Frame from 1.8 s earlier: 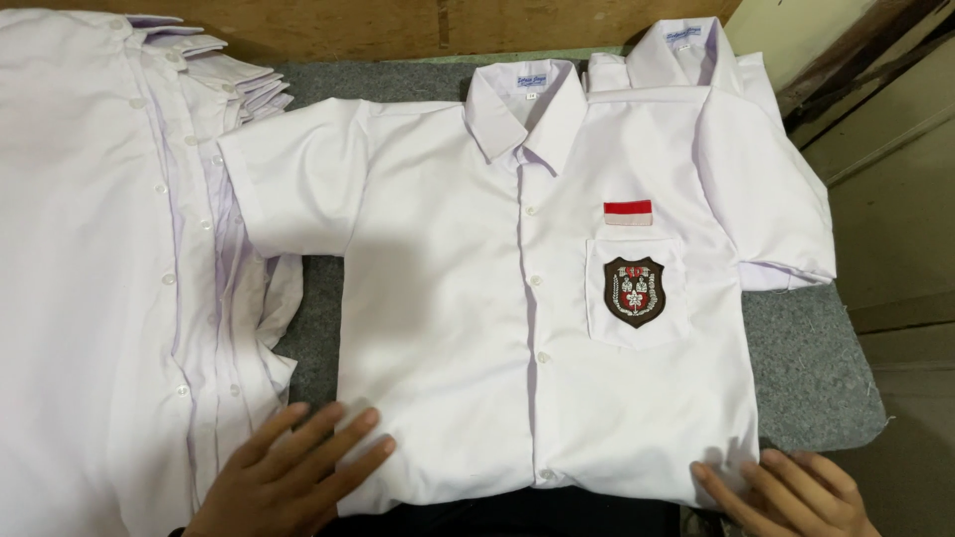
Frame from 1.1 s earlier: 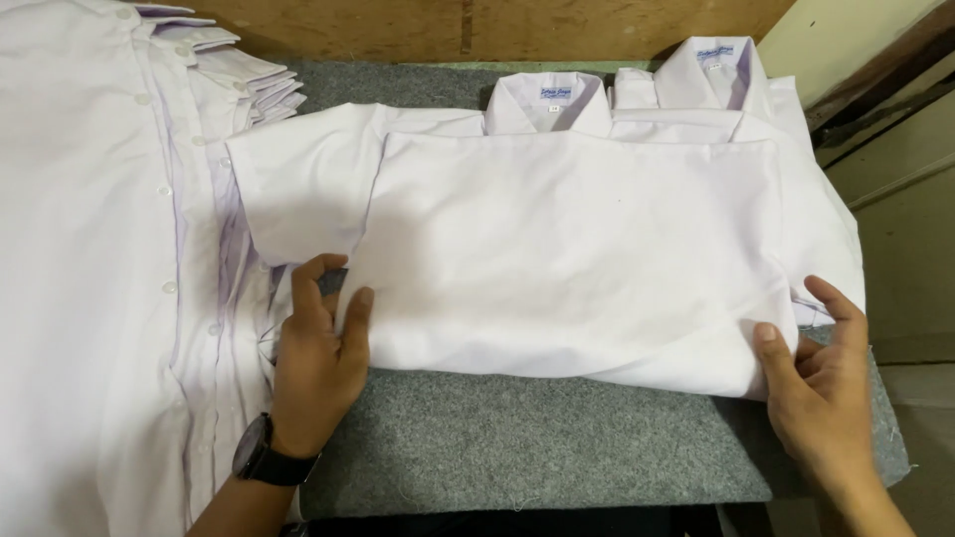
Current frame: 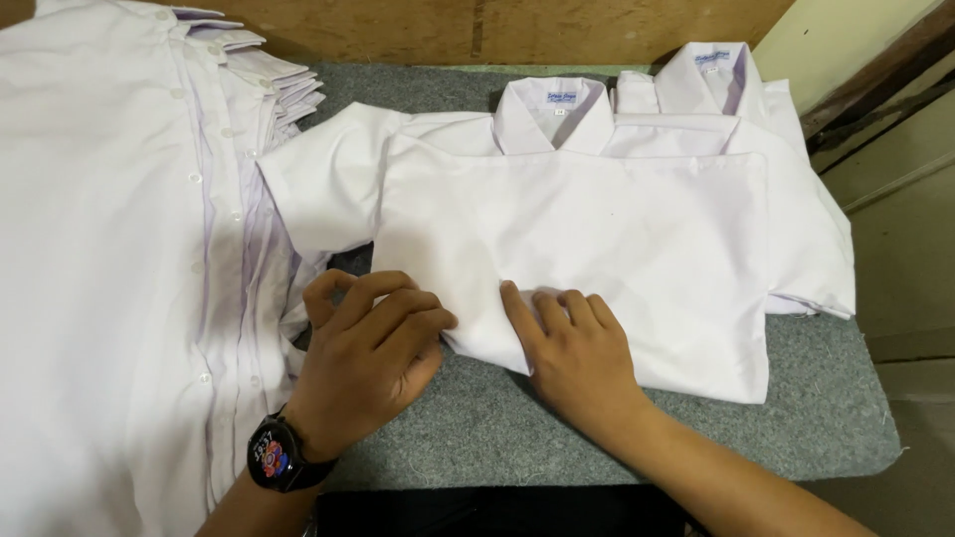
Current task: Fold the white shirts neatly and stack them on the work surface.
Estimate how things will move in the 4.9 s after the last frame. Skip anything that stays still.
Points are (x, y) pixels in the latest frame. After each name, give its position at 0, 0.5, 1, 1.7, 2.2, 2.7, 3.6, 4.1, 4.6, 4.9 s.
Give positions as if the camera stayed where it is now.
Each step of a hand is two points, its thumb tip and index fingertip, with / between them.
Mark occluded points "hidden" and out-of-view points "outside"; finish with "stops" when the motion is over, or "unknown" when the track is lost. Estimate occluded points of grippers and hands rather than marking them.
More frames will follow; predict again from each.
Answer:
white short-sleeved uniform shirt: (564, 246) (547, 355) (609, 213) (649, 250) (527, 299) (529, 292) (533, 329) (488, 328) (464, 339) (467, 341)
left hand: (433, 318)/(446, 326) (325, 310)/(352, 263) (451, 103)/outside (454, 139)/(482, 143) (367, 328)/(366, 360) (464, 370)/(468, 329) (389, 302)/(356, 268) (433, 308)/(424, 274) (456, 247)/(404, 139) (493, 216)/(502, 213)
right hand: (542, 329)/(509, 285) (512, 471)/(466, 425) (723, 184)/(694, 211) (816, 236)/(824, 228) (686, 345)/(677, 313) (661, 380)/(638, 359) (662, 319)/(707, 357) (631, 317)/(642, 320) (460, 426)/(433, 384) (593, 298)/(591, 256)

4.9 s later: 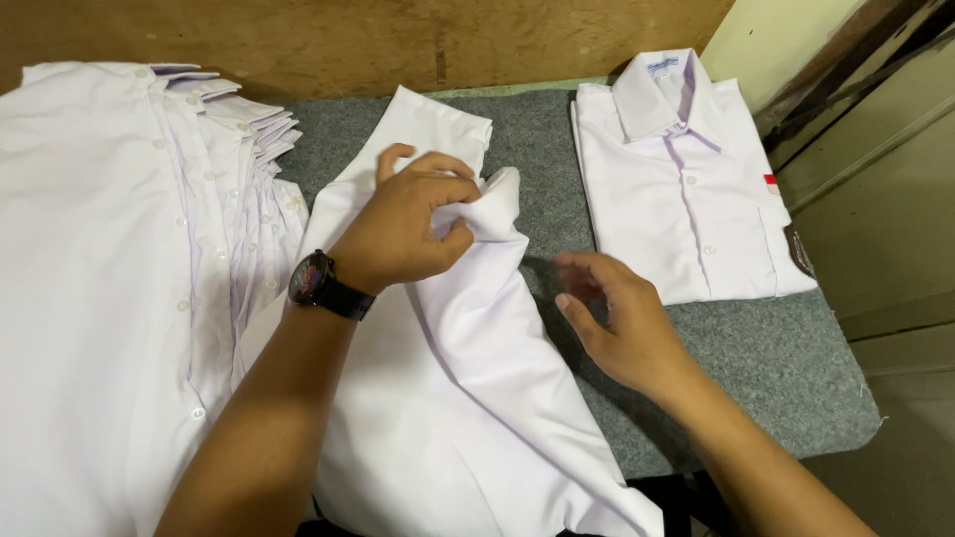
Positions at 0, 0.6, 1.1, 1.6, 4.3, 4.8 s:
white short-sleeved uniform shirt: (448, 351) (458, 345) (482, 338) (502, 295) (514, 324) (538, 323)
left hand: (461, 229)/(470, 225) (391, 209)/(385, 221) (368, 229)/(316, 241) (254, 193)/(215, 216) (271, 432)/(177, 377) (371, 152)/(324, 161)
right hand: (563, 297)/(558, 258) (506, 238)/(486, 202) (643, 190)/(625, 196) (830, 123)/(832, 116) (872, 475)/(839, 452) (713, 128)/(737, 144)

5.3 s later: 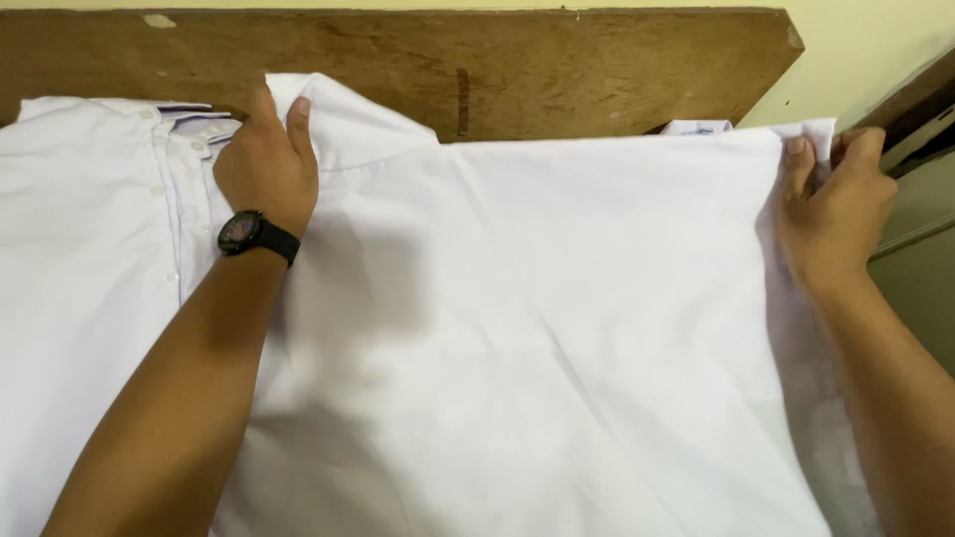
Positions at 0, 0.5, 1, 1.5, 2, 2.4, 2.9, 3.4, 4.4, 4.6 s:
white short-sleeved uniform shirt: (530, 343) (516, 362) (509, 368) (499, 374) (491, 371) (508, 377) (501, 366) (495, 341) (479, 331) (480, 333)
left hand: (305, 108)/(270, 91) (380, 396)/(372, 310) (241, 324)/(200, 338) (219, 327)/(183, 283) (282, 364)/(280, 304) (250, 371)/(279, 302) (380, 438)/(346, 327) (741, 422)/(757, 352) (666, 352)/(674, 337) (673, 357)/(682, 339)
right hand: (790, 144)/(821, 161) (602, 337)/(623, 261) (595, 341)/(611, 272) (563, 391)/(570, 314) outside outside (677, 437)/(720, 362) (719, 476)/(717, 450) (714, 373)/(675, 375) (697, 382)/(667, 369)

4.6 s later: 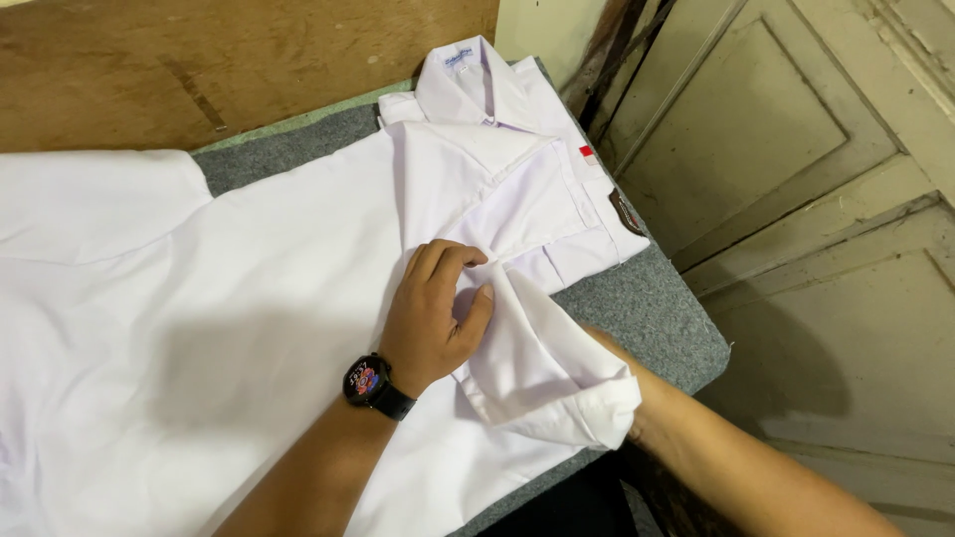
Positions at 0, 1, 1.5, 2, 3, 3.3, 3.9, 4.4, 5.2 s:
white short-sleeved uniform shirt: (284, 343) (298, 344) (313, 341) (299, 336) (329, 334) (318, 335) (317, 328) (319, 327) (328, 322)
left hand: (479, 285)/(483, 265) (560, 214)/(592, 197) (574, 172)/(585, 177) (498, 190)/(524, 135) (420, 192)/(391, 158) (406, 207)/(356, 157) (407, 208)/(358, 158) (410, 212)/(361, 158) (414, 217)/(366, 164)
right hand: (509, 298)/(489, 297) (612, 244)/(624, 217) (600, 229)/(626, 201) (592, 397)/(586, 349) (597, 207)/(600, 207) (555, 197)/(570, 182) (557, 179)/(572, 181) (590, 200)/(598, 196) (652, 121)/(642, 142)

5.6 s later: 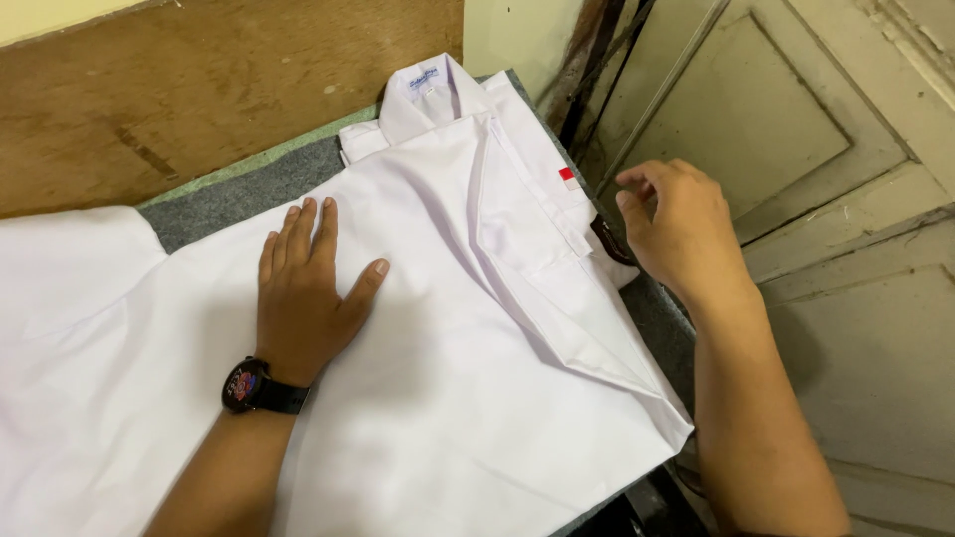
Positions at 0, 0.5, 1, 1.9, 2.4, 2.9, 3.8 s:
white short-sleeved uniform shirt: (298, 373) (298, 373) (298, 373) (287, 389) (290, 388) (290, 392) (315, 379)
left hand: (385, 261)/(331, 206) (385, 264)/(332, 210) (386, 265)/(334, 211) (382, 265)/(333, 213) (383, 266)/(334, 214) (382, 265)/(334, 215) (384, 238)/(312, 163)
right hand: (624, 199)/(621, 190) (593, 210)/(601, 202) (663, 206)/(676, 178) (515, 254)/(525, 247) (561, 266)/(553, 246) (542, 252)/(548, 249) (485, 108)/(483, 117)

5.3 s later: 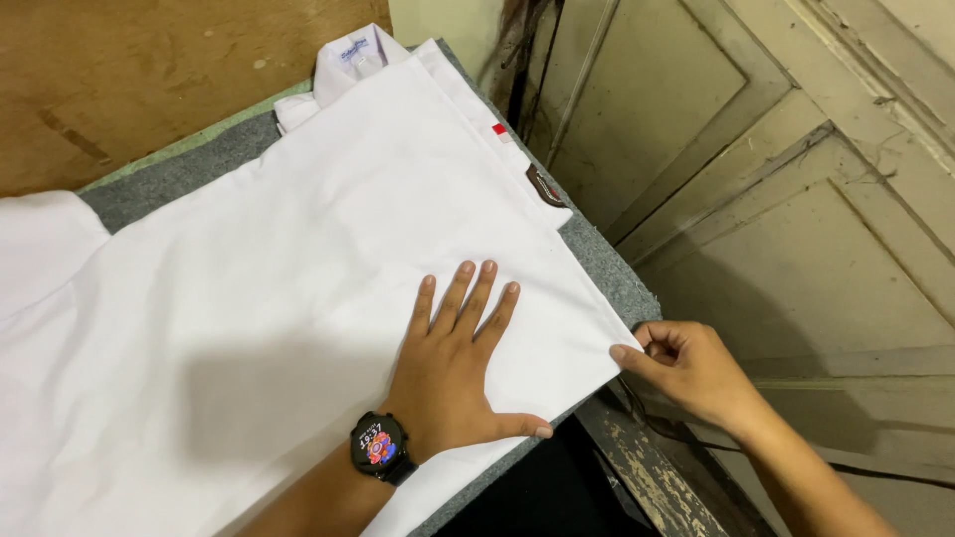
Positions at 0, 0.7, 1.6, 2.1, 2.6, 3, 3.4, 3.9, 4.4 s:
white short-sleeved uniform shirt: (261, 336) (258, 328) (272, 370) stops
left hand: (553, 437)/(517, 284) (569, 344)/(531, 218) (394, 244)/(372, 180) (194, 249)/(144, 199) (217, 491)/(115, 423) (332, 510)/(268, 440) outside outside/(279, 486) outside/(283, 486)
right hand: (614, 352)/(637, 372) (549, 259)/(551, 245) (463, 210)/(456, 141) (343, 147)/(377, 76) (376, 340)/(385, 248) (392, 438)/(380, 343) (495, 397)/(490, 317) (376, 470)/(368, 461) outside

